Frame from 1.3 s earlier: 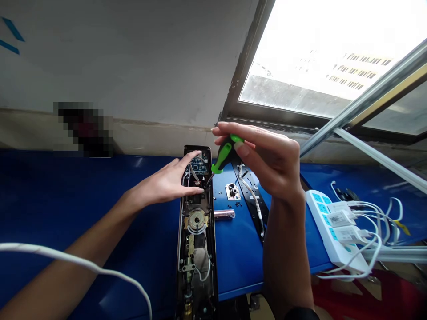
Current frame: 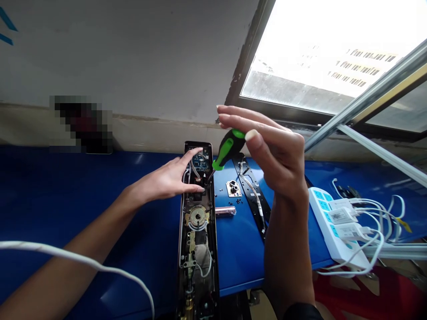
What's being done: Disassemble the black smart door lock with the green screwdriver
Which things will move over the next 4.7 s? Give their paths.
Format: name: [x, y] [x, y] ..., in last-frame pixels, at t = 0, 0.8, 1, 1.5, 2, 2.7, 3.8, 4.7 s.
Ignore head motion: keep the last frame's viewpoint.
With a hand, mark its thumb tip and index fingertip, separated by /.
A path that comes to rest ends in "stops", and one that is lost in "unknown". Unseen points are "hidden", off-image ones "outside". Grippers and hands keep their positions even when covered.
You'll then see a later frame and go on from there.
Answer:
green and black screwdriver: [223, 154] [218, 160] [218, 159] [223, 162] [227, 162] [243, 166] [228, 168] [239, 160]
left hand: [204, 189]/[201, 148] [204, 190]/[202, 148] [203, 190]/[203, 148] [204, 191]/[202, 148] [205, 191]/[202, 146] [214, 188]/[222, 173] [212, 186]/[216, 179] [208, 186]/[214, 176]
right hand: [241, 147]/[223, 124] [224, 166]/[219, 136] [227, 167]/[218, 139] [222, 173]/[218, 150] [224, 176]/[221, 147] [238, 172]/[241, 162] [222, 174]/[226, 164] [231, 163]/[236, 150]

